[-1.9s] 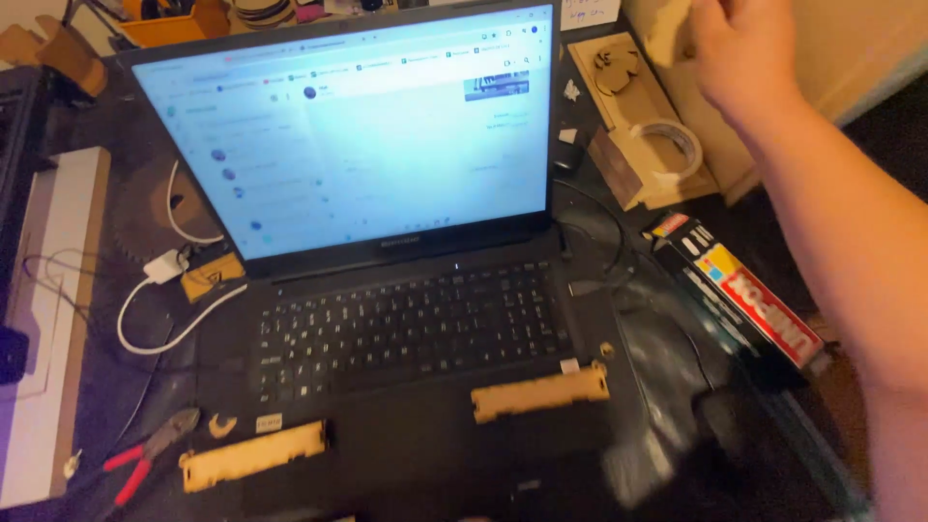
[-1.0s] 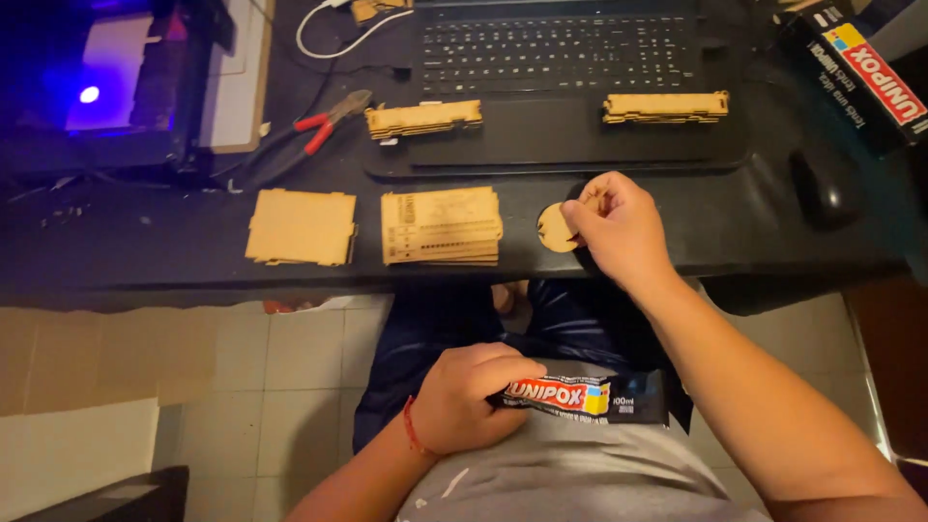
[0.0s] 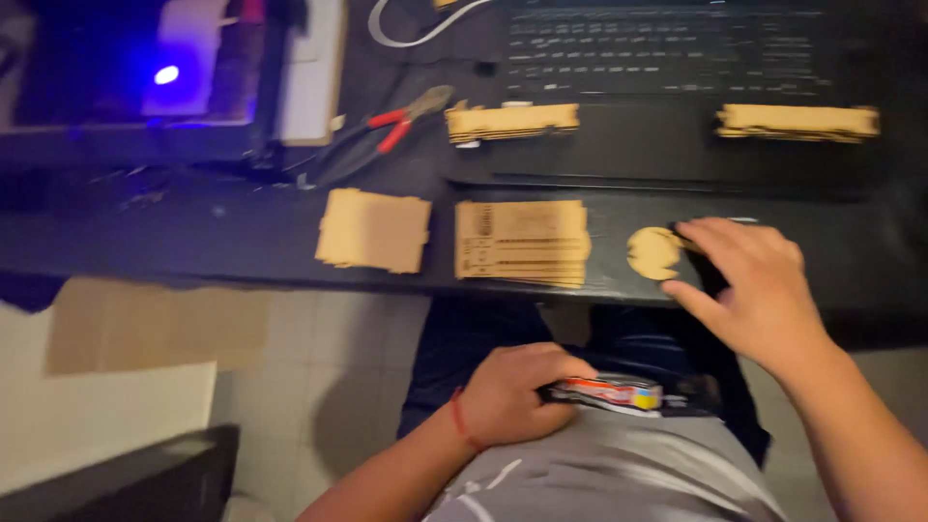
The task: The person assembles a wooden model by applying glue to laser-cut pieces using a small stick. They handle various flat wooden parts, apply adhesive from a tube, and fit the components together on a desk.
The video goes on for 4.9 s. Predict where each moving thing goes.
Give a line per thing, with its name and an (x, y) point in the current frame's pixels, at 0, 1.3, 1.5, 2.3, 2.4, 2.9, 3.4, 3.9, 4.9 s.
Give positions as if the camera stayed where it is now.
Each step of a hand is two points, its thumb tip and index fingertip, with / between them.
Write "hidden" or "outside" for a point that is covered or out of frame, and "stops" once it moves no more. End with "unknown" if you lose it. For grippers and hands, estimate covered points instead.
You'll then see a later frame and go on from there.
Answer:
Unipox glue tube: (624, 394) (613, 398) (611, 401) (617, 365) (615, 355) (707, 340) (673, 289) (657, 261) (713, 261)
thin wooden stick: (690, 245) (870, 266) (870, 266) (870, 266) (870, 266) (870, 266) (870, 266) (870, 266) hidden
stack of engraved perforated wooden panels: (522, 242) (522, 242) (522, 242) (522, 242) (522, 242) (533, 246) (558, 297) (550, 260) (569, 289)
small black glue cap: hidden hidden hidden hidden hidden (722, 276) (728, 234) (685, 229) (772, 204)
left hand: (565, 406)/(594, 384) (567, 402)/(590, 378) (563, 404)/(585, 383) (562, 377)/(574, 356) (566, 364)/(585, 349) (524, 307)/(544, 212) (551, 324)/(580, 255) (542, 286)/(548, 219) (416, 288)/(373, 212)
right hand: (669, 288)/(681, 231) (645, 347)/(625, 319) (650, 367)/(629, 352) (700, 363)/(682, 327) (635, 407)/(619, 338) (657, 366)/(666, 361) (600, 309)/(630, 295) (599, 266)/(619, 252) (634, 285)/(658, 273)

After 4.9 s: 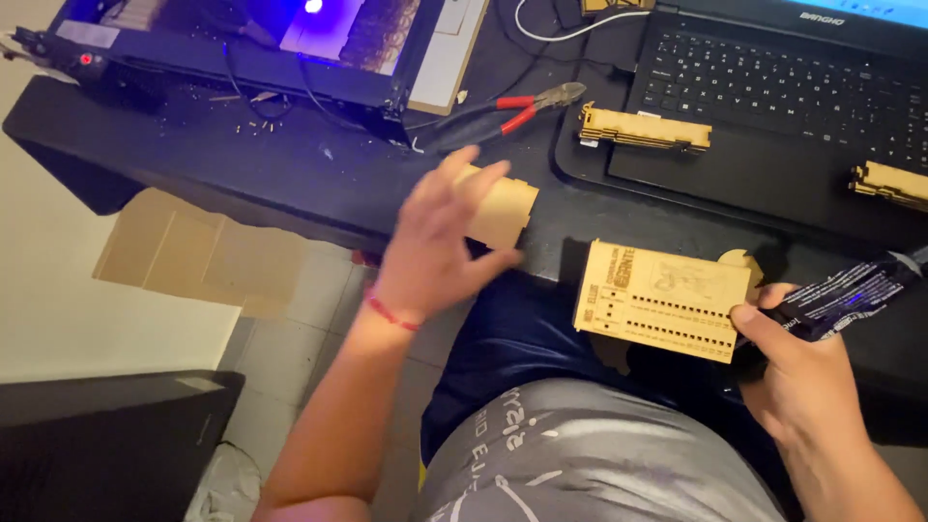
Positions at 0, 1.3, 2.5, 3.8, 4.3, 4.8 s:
Unipox glue tube: (834, 302) (744, 257) (751, 279) stops
stack of engraved perforated wooden panels: (663, 300) (614, 252) (628, 267) stops
stack of plain tabbed wooden panels: (487, 207) (478, 190) (485, 204) (500, 207) (482, 173) (505, 150)
red-handled cutting pliers: (523, 107) (523, 107) (524, 54) (333, 162) stops
small black glue cap: (919, 257) (815, 199) (817, 218) stops
left hand: (525, 261)/(511, 177) (507, 244)/(473, 172) (498, 105)/(496, 74) (473, 274)/(526, 163) (491, 215)/(484, 132) (520, 189)/(500, 114)
right hand: (735, 310)/(766, 303) (676, 273)/(696, 262) (687, 290)/(705, 280) (686, 293)/(706, 286) stops

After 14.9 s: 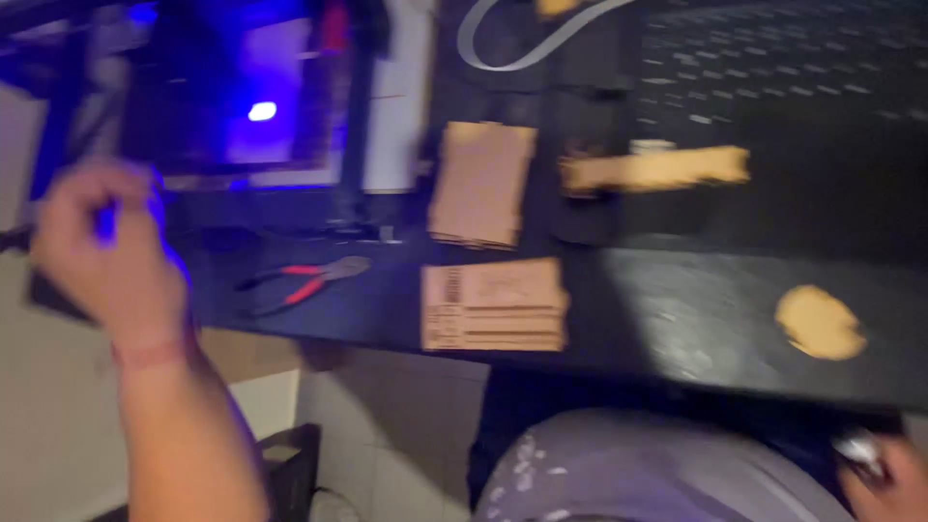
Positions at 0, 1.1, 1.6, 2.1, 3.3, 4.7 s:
Unipox glue tube: (864, 457) outside outside outside outside outside
left hand: (135, 188)/(147, 192) outside outside/(856, 512) (830, 436)/(817, 455) outside outside
right hand: (845, 471)/(859, 442) outside outside outside outside outside

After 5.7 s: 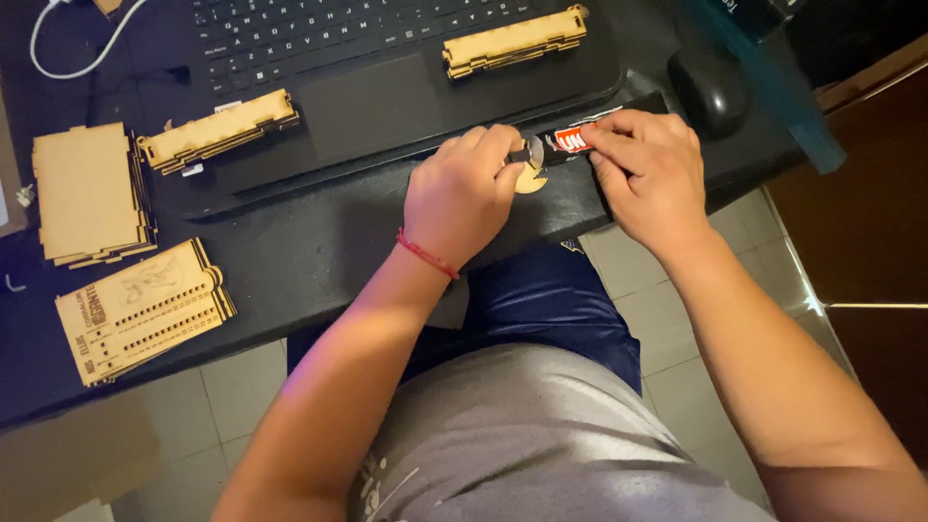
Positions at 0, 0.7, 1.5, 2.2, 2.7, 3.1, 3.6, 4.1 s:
Unipox glue tube: (580, 139) (579, 139) (577, 139) (587, 134) (591, 134) (591, 136) (604, 134) (604, 134)
thin wooden stick: hidden hidden hidden hidden hidden hidden (656, 174) (640, 197)
small black glue cap: (516, 155) (502, 154) (486, 153) (474, 163) (468, 165) (465, 162) stops
left hand: (525, 162)/(509, 155) (515, 156)/(506, 158) (478, 163)/(486, 142) (466, 165)/(484, 145) (461, 180)/(461, 161) (462, 181)/(462, 154) (481, 195)/(488, 188) (518, 228)/(518, 193)
right hand: (595, 152)/(584, 138) (598, 150)/(583, 136) (600, 150)/(584, 135) (605, 148)/(593, 132) (612, 151)/(602, 130) (611, 151)/(603, 127) (700, 164)/(684, 156) (666, 190)/(659, 187)

